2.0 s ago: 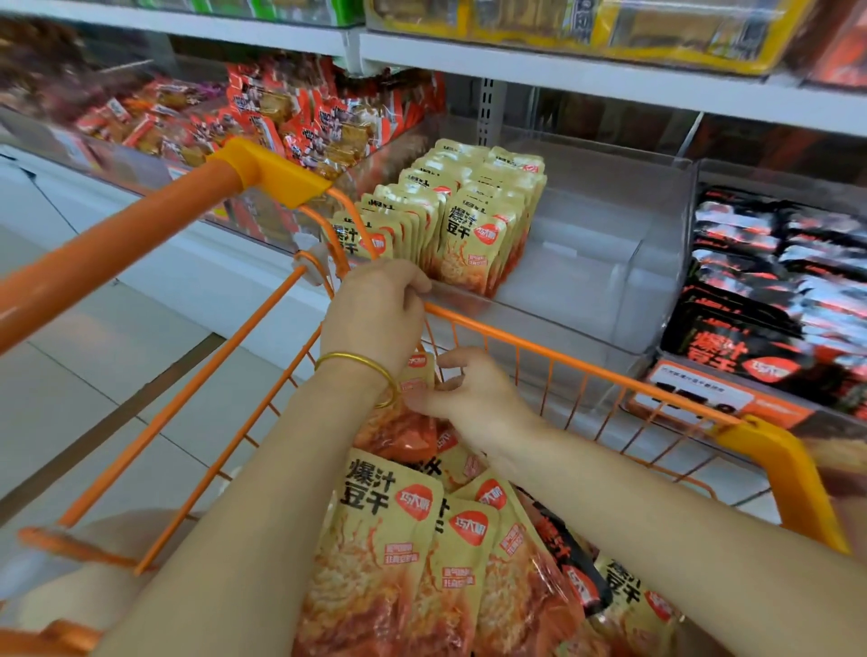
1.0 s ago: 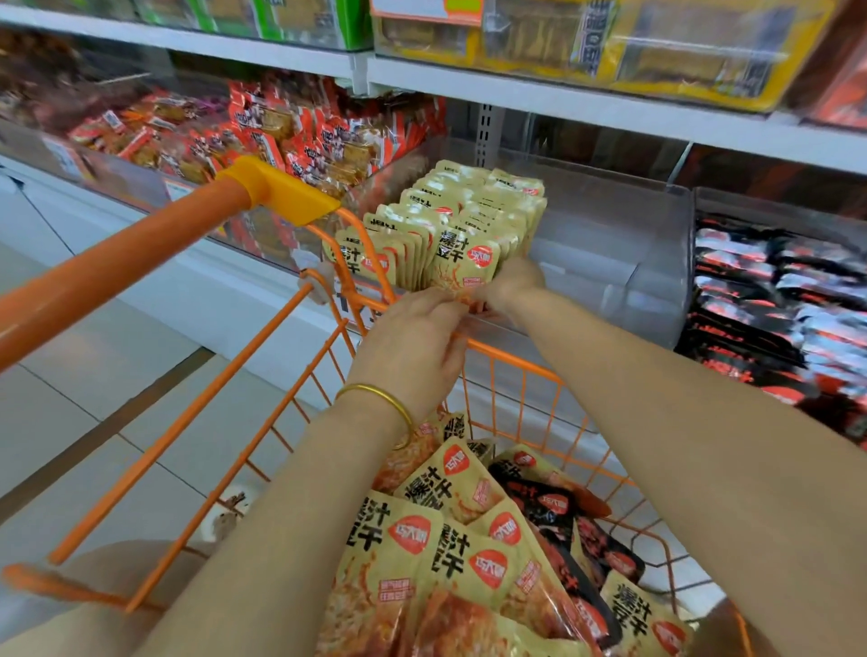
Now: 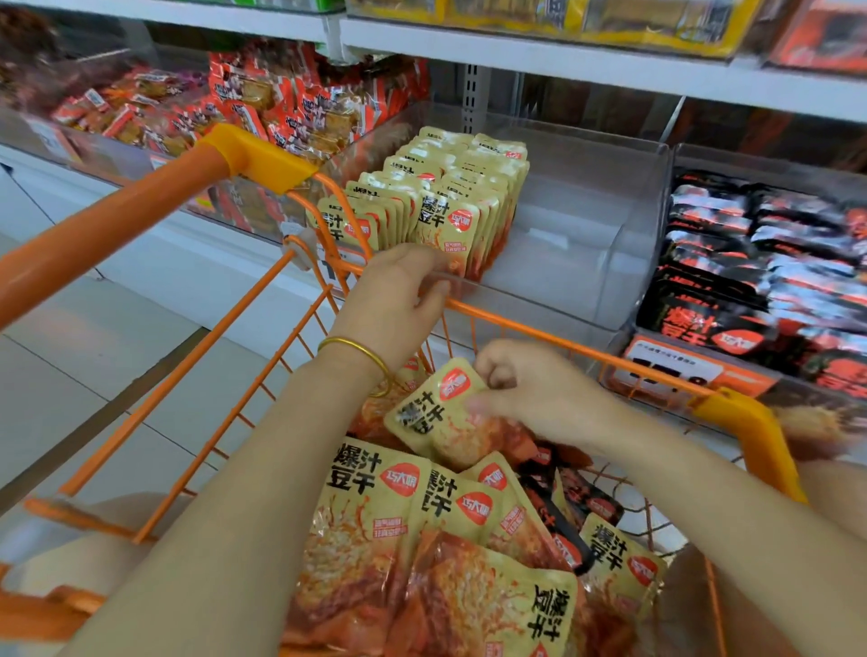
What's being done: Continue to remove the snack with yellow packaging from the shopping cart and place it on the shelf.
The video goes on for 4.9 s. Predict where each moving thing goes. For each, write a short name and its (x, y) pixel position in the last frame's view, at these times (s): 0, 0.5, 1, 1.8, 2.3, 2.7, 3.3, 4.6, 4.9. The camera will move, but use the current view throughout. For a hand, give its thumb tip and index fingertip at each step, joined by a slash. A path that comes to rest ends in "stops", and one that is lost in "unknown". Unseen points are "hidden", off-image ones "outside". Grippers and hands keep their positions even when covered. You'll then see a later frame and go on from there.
yellow snack packet: (457, 420) (499, 196) (439, 235) (432, 234) (432, 234) (432, 234) hidden hidden hidden
yellow snack packet: (383, 404) (383, 404) (383, 404) (382, 402) (447, 361) (507, 190) (435, 237) (430, 246) (430, 246)
yellow snack packet: hidden hidden hidden hidden (375, 411) (375, 411) (375, 411) (398, 363) (409, 348)
left hand: (440, 277)/(450, 252) (434, 278)/(444, 252) (433, 292)/(441, 265) (396, 272)/(419, 254) (430, 270)/(435, 255) (445, 283)/(435, 235) (453, 310)/(446, 265) (386, 280)/(370, 320) (426, 317)/(407, 352)
right hand: (458, 407)/(482, 394) (516, 194)/(530, 182) (450, 241)/(468, 234) (360, 412)/(419, 377) (448, 345)/(456, 342) (500, 218)/(503, 192) (438, 259)/(457, 246) (433, 344)/(430, 355) (455, 334)/(435, 321)

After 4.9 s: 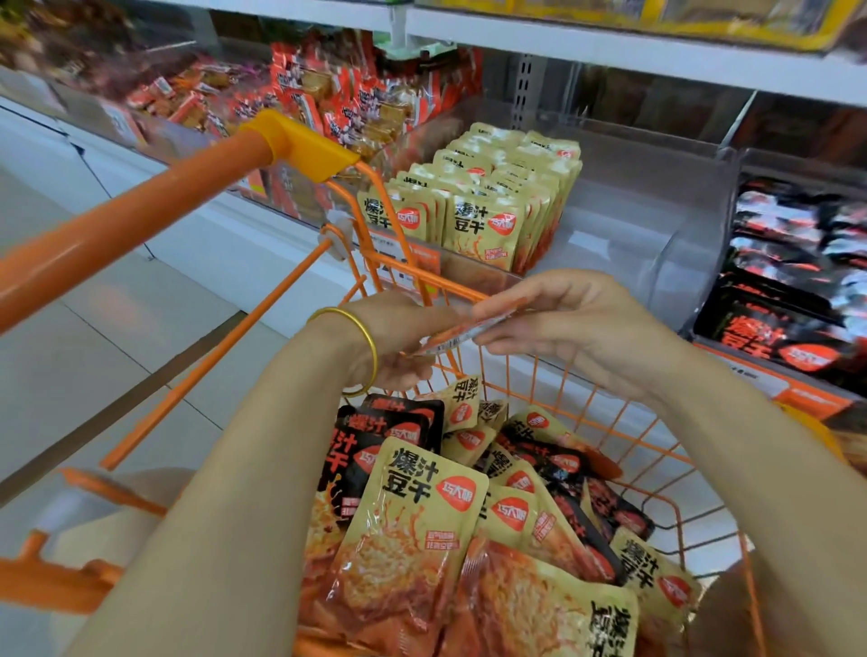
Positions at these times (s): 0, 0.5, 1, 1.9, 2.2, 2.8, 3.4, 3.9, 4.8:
yellow snack packet: (461, 333) (498, 257) (492, 229) (484, 234) (484, 234) (484, 234) (484, 234) hidden hidden
yellow snack packet: (457, 405) (457, 405) (457, 405) (457, 405) (456, 403) (510, 332) (503, 210) (475, 238) (479, 240)
left hand: (472, 307)/(448, 342) (458, 191)/(442, 171) (492, 275)/(487, 244) (481, 256)/(488, 260) (453, 310)/(462, 319) (494, 284)/(482, 310) (477, 276)/(470, 271) (483, 272)/(483, 246) (544, 309)/(543, 315)
right hand: (504, 326)/(484, 311) (515, 235)/(511, 223) (490, 245)/(506, 229) (500, 385)/(497, 388) (454, 413)/(448, 406) (556, 299)/(554, 278) (498, 222)/(501, 216) (472, 251)/(490, 252) (570, 444)/(542, 395)

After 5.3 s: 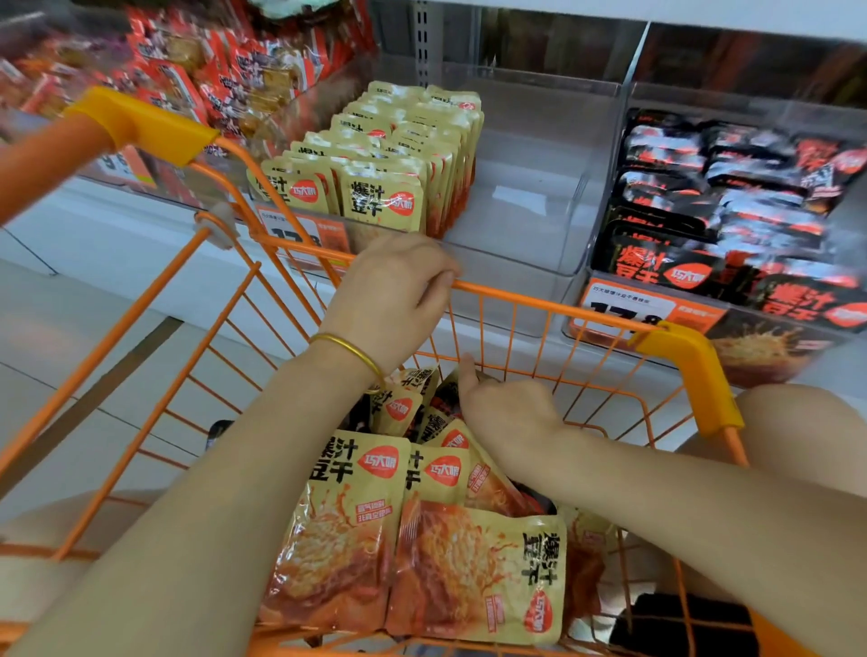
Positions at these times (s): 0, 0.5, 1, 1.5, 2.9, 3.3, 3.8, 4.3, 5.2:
yellow snack packet: hidden hidden (458, 314) (414, 129) (362, 205) (362, 205) (362, 205) hidden hidden
yellow snack packet: (397, 409) (397, 409) (397, 409) (397, 409) (392, 402) (439, 326) (415, 117) (379, 198) (365, 207)
left hand: (446, 270)/(453, 276) (446, 268)/(453, 274) (422, 212)/(444, 229) (347, 208)/(345, 181) (381, 250)/(395, 248) (414, 248)/(438, 230) (346, 222)/(349, 198) (357, 238)/(358, 207) (362, 232)/(372, 217)
right hand: (499, 398)/(457, 335) (511, 383)/(469, 354) (490, 263)/(497, 270) (448, 104)/(453, 124) (391, 407)/(421, 402) (444, 257)/(446, 258) (437, 86)/(452, 88) (393, 169)/(409, 181) (411, 224)/(409, 215)

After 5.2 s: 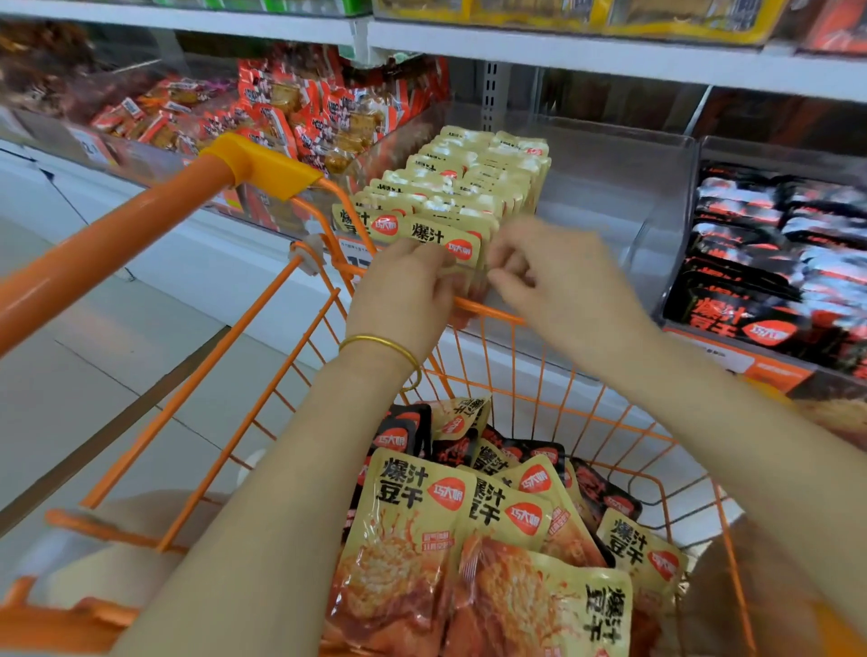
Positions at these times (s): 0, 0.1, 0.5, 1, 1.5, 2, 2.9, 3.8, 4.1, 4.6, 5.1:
yellow snack packet: (458, 419) (458, 419) (460, 417) (539, 334) (592, 169) (578, 191) (569, 160) (567, 177) stops
yellow snack packet: hidden hidden hidden (466, 412) (466, 412) (466, 412) (466, 412) (467, 414) (518, 414) (550, 277) (592, 191)
left hand: (439, 268)/(447, 254) (452, 270)/(457, 263) (454, 275)/(467, 263) (524, 271)/(538, 266) (508, 220)/(498, 200) (498, 254)/(492, 223) (489, 241)/(489, 212) (471, 283)/(491, 253) (496, 265)/(516, 244) (516, 227)/(520, 253) (509, 250)/(500, 235)
right hand: (491, 265)/(489, 256) (481, 371)/(458, 367) (487, 388)/(468, 392) (557, 255)/(569, 255) (569, 194)/(569, 181) (550, 202)/(574, 206) (545, 185)/(557, 170) (529, 416)/(511, 419) (553, 378)/(534, 378) (615, 203)/(574, 214) (590, 202)/(595, 203)

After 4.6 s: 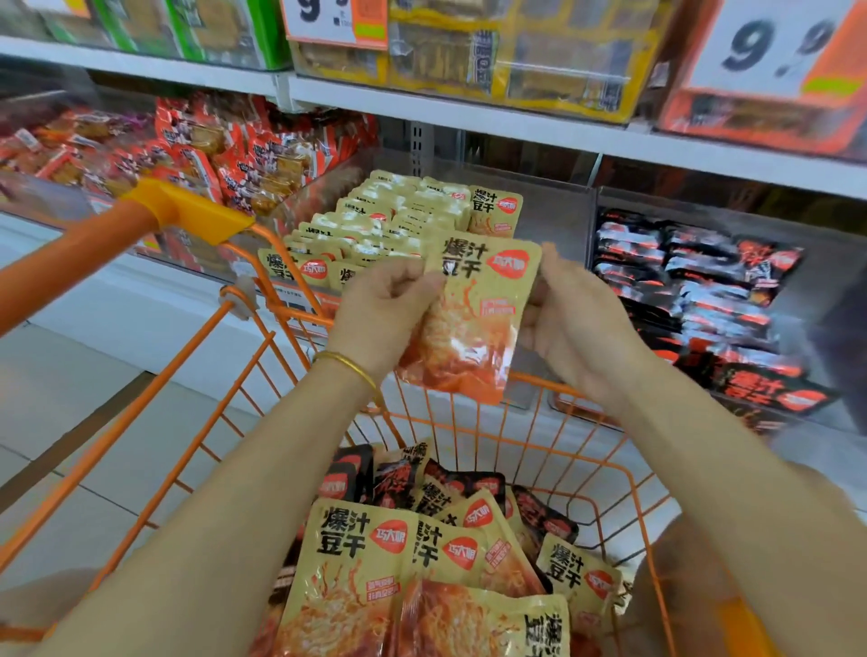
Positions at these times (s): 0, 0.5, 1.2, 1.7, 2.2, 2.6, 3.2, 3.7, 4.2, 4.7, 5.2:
yellow snack packet: (470, 318) (510, 233) (495, 229) (490, 206) (488, 233) (488, 233) (488, 233) (488, 233) hidden hidden hidden
yellow snack packet: (410, 458) (410, 458) (410, 458) (410, 458) (412, 452) (404, 434) (457, 364) (509, 219) (501, 238) (498, 235) (495, 232)
left hand: (437, 273)/(441, 297) (435, 291)/(428, 275) (438, 295)/(429, 270) (423, 280)/(430, 256) (397, 329)/(420, 297) (398, 327)/(426, 298) (451, 305)/(450, 317) (429, 293)/(426, 269) (425, 309)/(429, 270) stops
right hand: (523, 251)/(489, 260) (510, 242)/(513, 244) (502, 248)/(515, 243) (469, 232)/(472, 216) (449, 451)/(404, 429) (437, 445)/(403, 435) (506, 311)/(480, 293) (498, 232)/(504, 225) (493, 247)/(513, 248) (499, 255)/(519, 256) (507, 262)/(526, 262)

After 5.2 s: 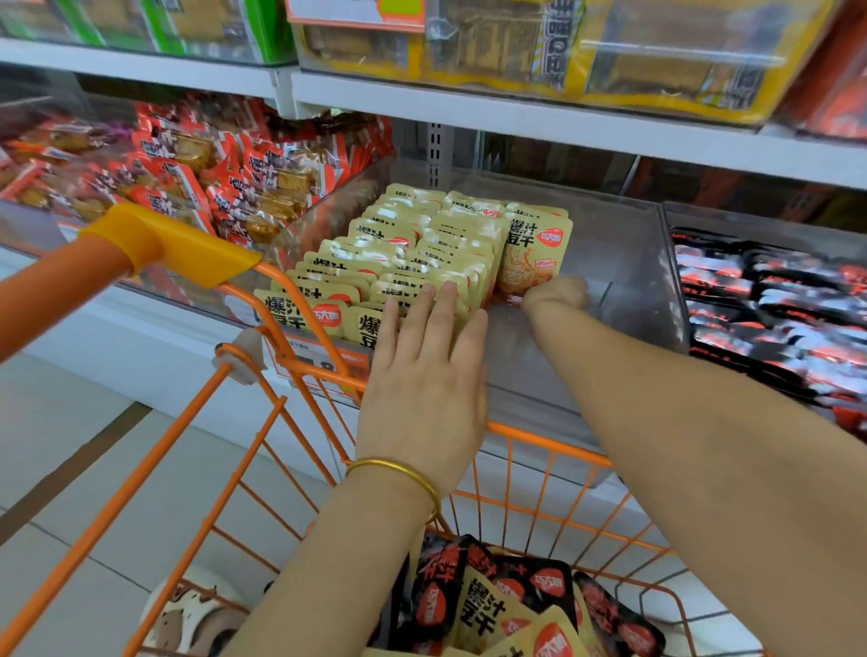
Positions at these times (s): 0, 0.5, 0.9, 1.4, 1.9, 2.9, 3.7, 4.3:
yellow snack packet: (531, 253) (543, 272) (543, 272) (543, 272) (543, 272) hidden hidden hidden
yellow snack packet: (547, 639) (547, 639) (539, 622) (551, 461) (542, 274) (530, 262) (568, 291) (568, 291)
yellow snack packet: outside outside outside outside outside outside outside (598, 497)
left hand: (472, 363)/(467, 315) (485, 404)/(490, 372) (508, 452)/(519, 431) (563, 415)/(568, 377) (477, 369)/(471, 318) (482, 363)/(470, 309) (526, 473)/(534, 453) (588, 432)/(568, 371)
right hand: (547, 289)/(568, 288) (533, 456)/(536, 456) (540, 626)/(562, 607) (581, 461)/(568, 451) (551, 267)/(563, 260) (547, 279)/(582, 271) outside (608, 452)/(588, 442)

